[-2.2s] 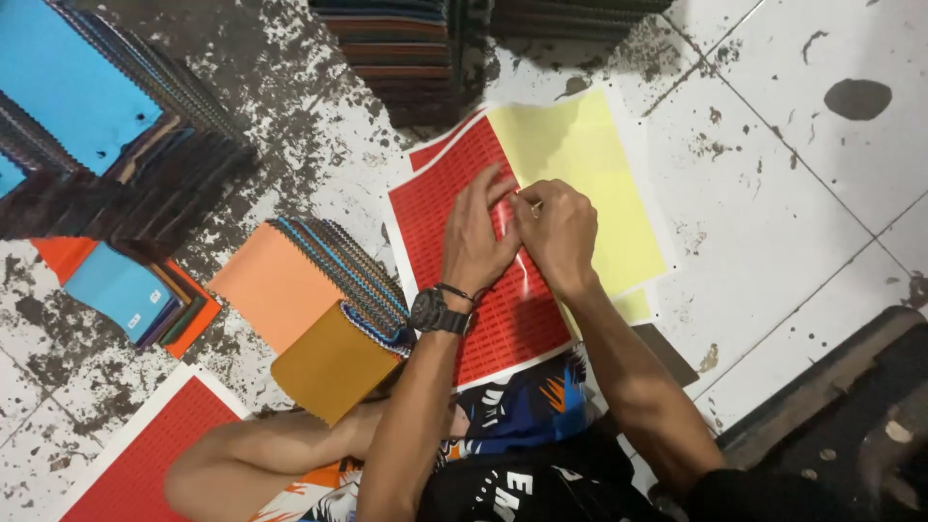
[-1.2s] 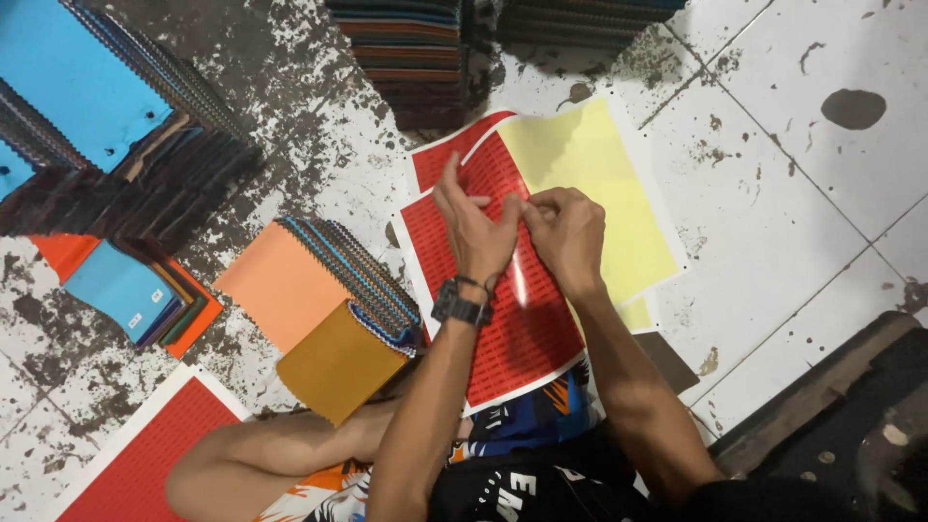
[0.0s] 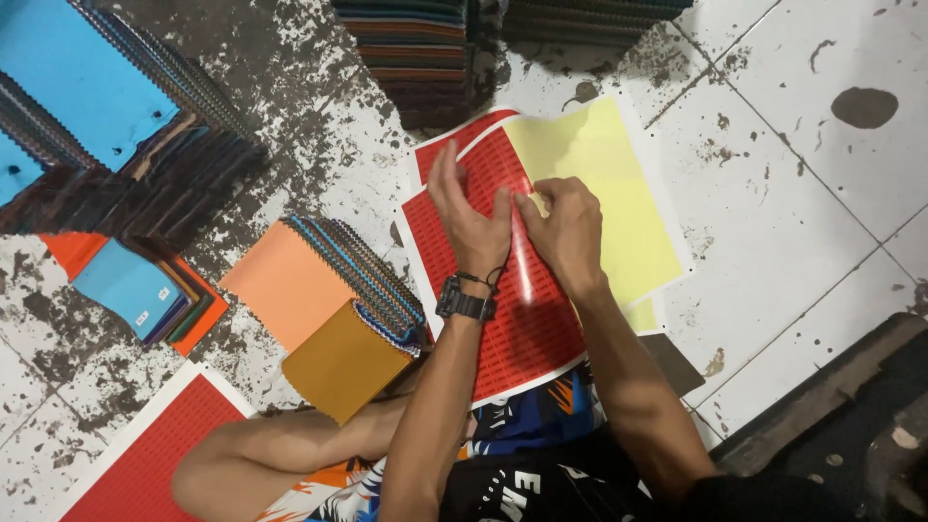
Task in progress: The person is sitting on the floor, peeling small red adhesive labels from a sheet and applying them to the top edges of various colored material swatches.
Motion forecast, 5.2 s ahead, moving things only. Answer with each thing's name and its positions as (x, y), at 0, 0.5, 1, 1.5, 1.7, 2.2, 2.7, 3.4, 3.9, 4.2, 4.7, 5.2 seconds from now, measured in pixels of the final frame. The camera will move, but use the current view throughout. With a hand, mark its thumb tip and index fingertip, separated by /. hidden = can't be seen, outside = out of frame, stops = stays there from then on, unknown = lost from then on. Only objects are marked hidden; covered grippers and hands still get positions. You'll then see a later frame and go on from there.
small red label: hidden hidden hidden hidden hidden hidden hidden (410, 138) (272, 264) (209, 323) (240, 287) (241, 279)
small red label: hidden hidden hidden hidden hidden hidden hidden (399, 134) (215, 237) (146, 314) (184, 310) hidden
small red label: hidden hidden hidden hidden hidden hidden hidden hidden (268, 334) (211, 389) hidden hidden
small red label: hidden hidden hidden hidden hidden hidden hidden hidden (280, 351) (225, 402) hidden hidden
left hand: (509, 185)/(453, 142) (522, 199)/(478, 146) (507, 190)/(454, 147) (514, 180)/(466, 125) (493, 154)/(445, 124) (498, 166)/(451, 127) (516, 177)/(462, 121) (431, 155)/(393, 136) (195, 274)/(281, 248) (130, 346)/(210, 309) (208, 331)/(214, 310) (238, 322)/(246, 292)
right hand: (520, 198)/(537, 188) (536, 197)/(540, 192) (547, 190)/(547, 179) (527, 185)/(531, 180) (548, 176)/(541, 180) (536, 177)/(546, 170) (520, 197)/(531, 189) (469, 221)/(482, 208) (325, 225)/(316, 209) (231, 311)/(232, 304) (249, 281)/(256, 274) (269, 270)/(276, 268)

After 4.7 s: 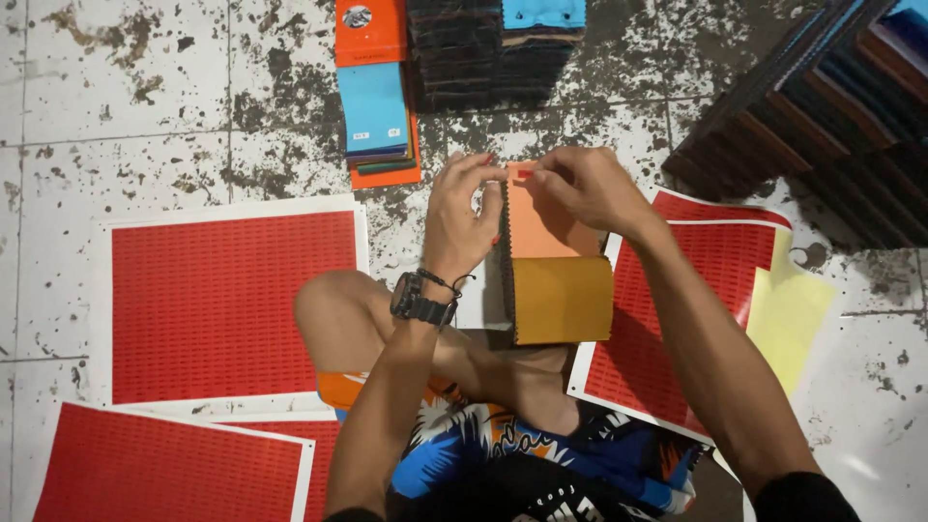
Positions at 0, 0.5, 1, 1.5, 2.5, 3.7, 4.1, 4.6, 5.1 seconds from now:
small red label: (490, 157) hidden hidden hidden (518, 179) (519, 172) (516, 168) hidden hidden
small red label: hidden hidden hidden hidden (496, 229) hidden hidden hidden (475, 230)
left hand: (491, 186)/(505, 175) (489, 197)/(513, 181) (493, 207)/(512, 180) (489, 191)/(512, 168) (497, 189)/(504, 140) (469, 196)/(496, 176) (488, 188)/(512, 182) (483, 184)/(505, 163) (479, 180)/(486, 135)
right hand: (537, 175)/(535, 175) (531, 180)/(528, 182) (527, 186)/(528, 181) (545, 165)/(540, 162) (529, 184)/(527, 185) (530, 178)/(529, 181) (530, 185)/(532, 186) (536, 172)/(540, 169) (544, 210)/(545, 206)

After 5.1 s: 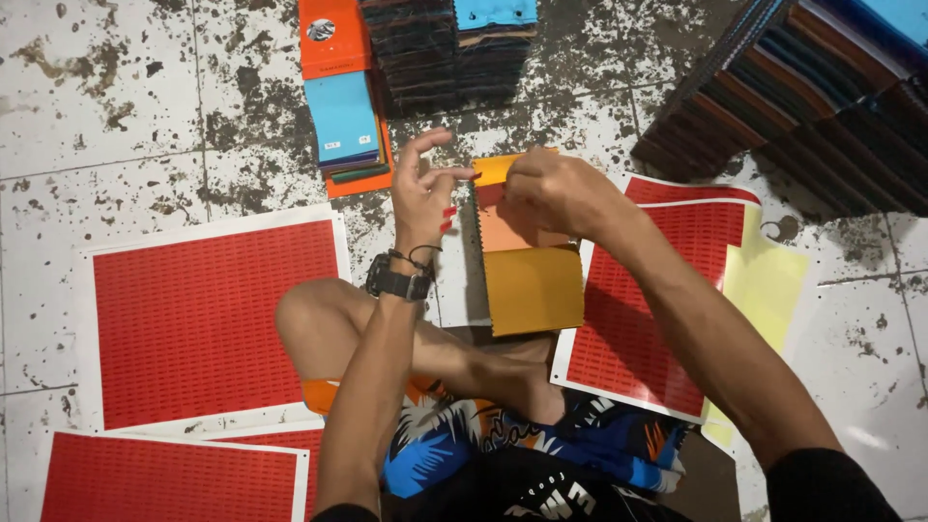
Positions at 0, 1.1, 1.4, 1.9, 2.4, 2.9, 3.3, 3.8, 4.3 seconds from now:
small red label: hidden hidden hidden hidden (454, 163) (484, 176) (491, 172) (484, 168) hidden
left hand: (445, 179)/(448, 134) (453, 180)/(458, 139) (439, 187)/(469, 171) (468, 188)/(481, 180) (437, 170)/(438, 127) (453, 177)/(453, 130) (443, 181)/(455, 148) (464, 190)/(485, 182) (461, 191)/(475, 176)
right hand: (514, 204)/(514, 199) (503, 180)/(501, 183) (496, 174)/(500, 178) (509, 170)/(509, 151) (502, 210)/(507, 200) (498, 184)/(496, 184) (501, 176)/(503, 181) (499, 182)/(501, 185) (510, 173)/(512, 165)

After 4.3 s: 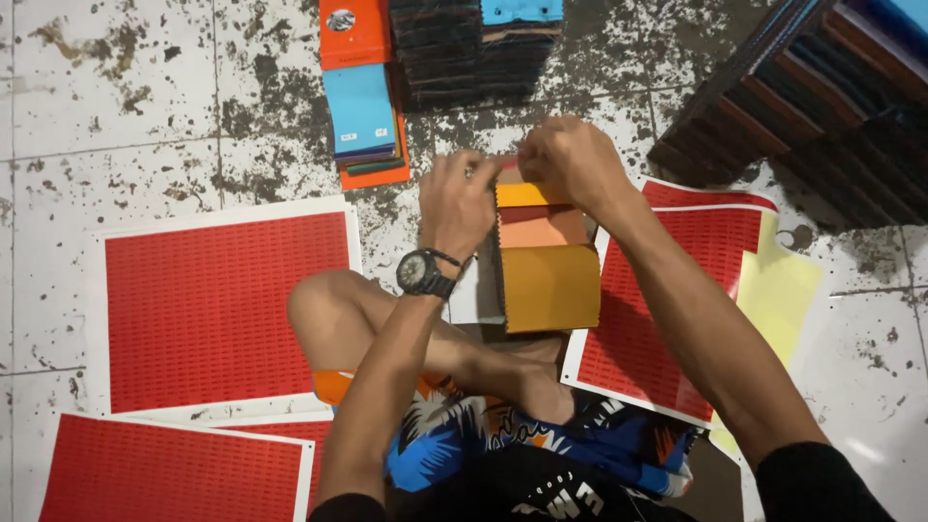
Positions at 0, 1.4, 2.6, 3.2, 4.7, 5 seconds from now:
small red label: hidden hidden hidden (505, 196) (508, 163) (508, 163)
left hand: (479, 183)/(493, 169) (469, 157)/(474, 149) (469, 175)/(483, 158) (497, 118)/(515, 117) (480, 189)/(497, 165) (478, 194)/(492, 167)
right hand: (528, 167)/(531, 159) (522, 169)/(523, 173) (528, 162)/(535, 165) (521, 190)/(513, 192) (528, 160)/(532, 132) (535, 170)/(542, 167)

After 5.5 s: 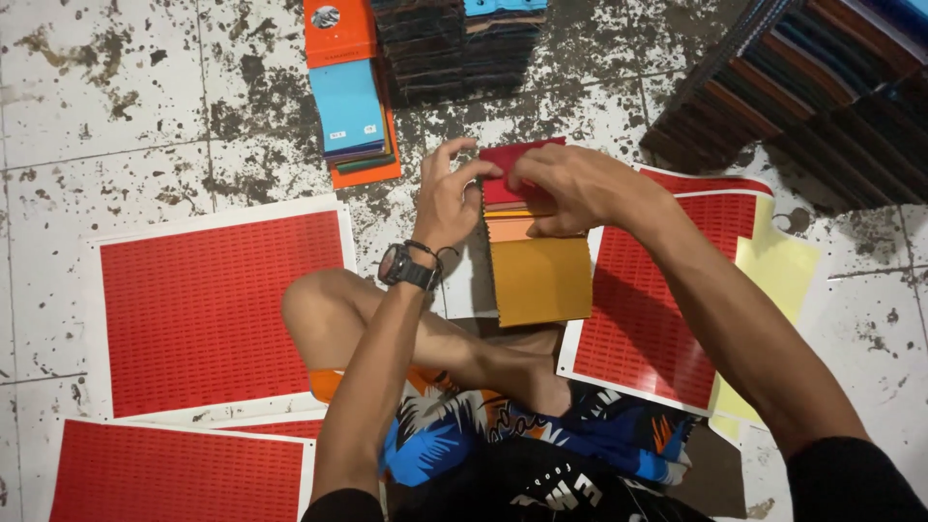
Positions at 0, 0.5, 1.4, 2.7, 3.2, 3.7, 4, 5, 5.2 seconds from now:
red label sheet with yellow backing: (693, 303) (693, 303) (693, 303) (711, 330) (700, 320) (721, 322) (707, 325) (714, 323) (721, 323)
left hand: (467, 191)/(496, 176) (462, 191)/(482, 174) (481, 197)/(494, 162) (725, 303)/(745, 261) (710, 301)/(741, 259) (755, 269)/(750, 261) (738, 271)/(765, 239) (735, 272)/(759, 218) (762, 261)/(749, 203)
right hand: (535, 234)/(524, 190) (524, 194)/(507, 152) (547, 339)/(548, 312) (732, 318)/(759, 281) (722, 280)/(729, 272) (784, 284)/(752, 269) (727, 268)/(732, 268) (767, 262)/(767, 261) (753, 276)/(751, 257)

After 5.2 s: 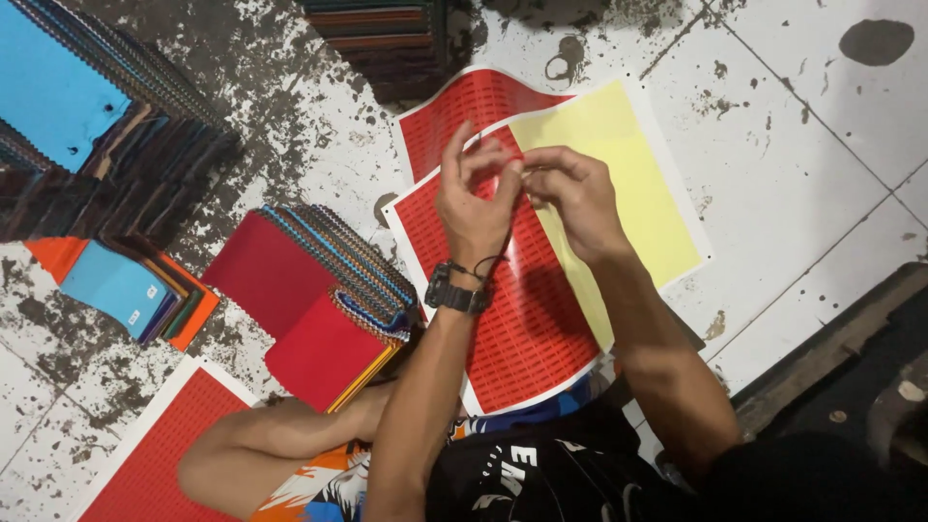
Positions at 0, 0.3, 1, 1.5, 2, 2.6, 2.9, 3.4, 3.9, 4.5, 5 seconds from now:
red label sheet with yellow backing: (539, 238) (539, 239) (539, 241) (536, 248) (536, 250) (534, 249) (533, 246) (533, 250) (530, 250) (533, 256) (531, 260)
small red label: hidden hidden (528, 137) hidden hidden (427, 81) (431, 91) (423, 91) (415, 92) hidden hidden
left hand: (520, 166)/(467, 121) (495, 155)/(441, 108) (507, 145)/(451, 89) (502, 151)/(442, 97) (499, 154)/(460, 98) (496, 135)/(445, 84) (494, 137)/(449, 93) (492, 151)/(442, 104) (447, 122)/(415, 100) (483, 130)/(437, 89) (486, 134)/(425, 90)
right hand: (528, 180)/(520, 160) (514, 167)/(524, 155) (540, 166)/(531, 143) (508, 160)/(521, 155) (515, 156)/(519, 160) (540, 148)/(534, 147) (538, 150)/(531, 127) (509, 147)/(511, 150) (504, 164)/(500, 167) (507, 141)/(508, 157) (509, 133)/(510, 142)

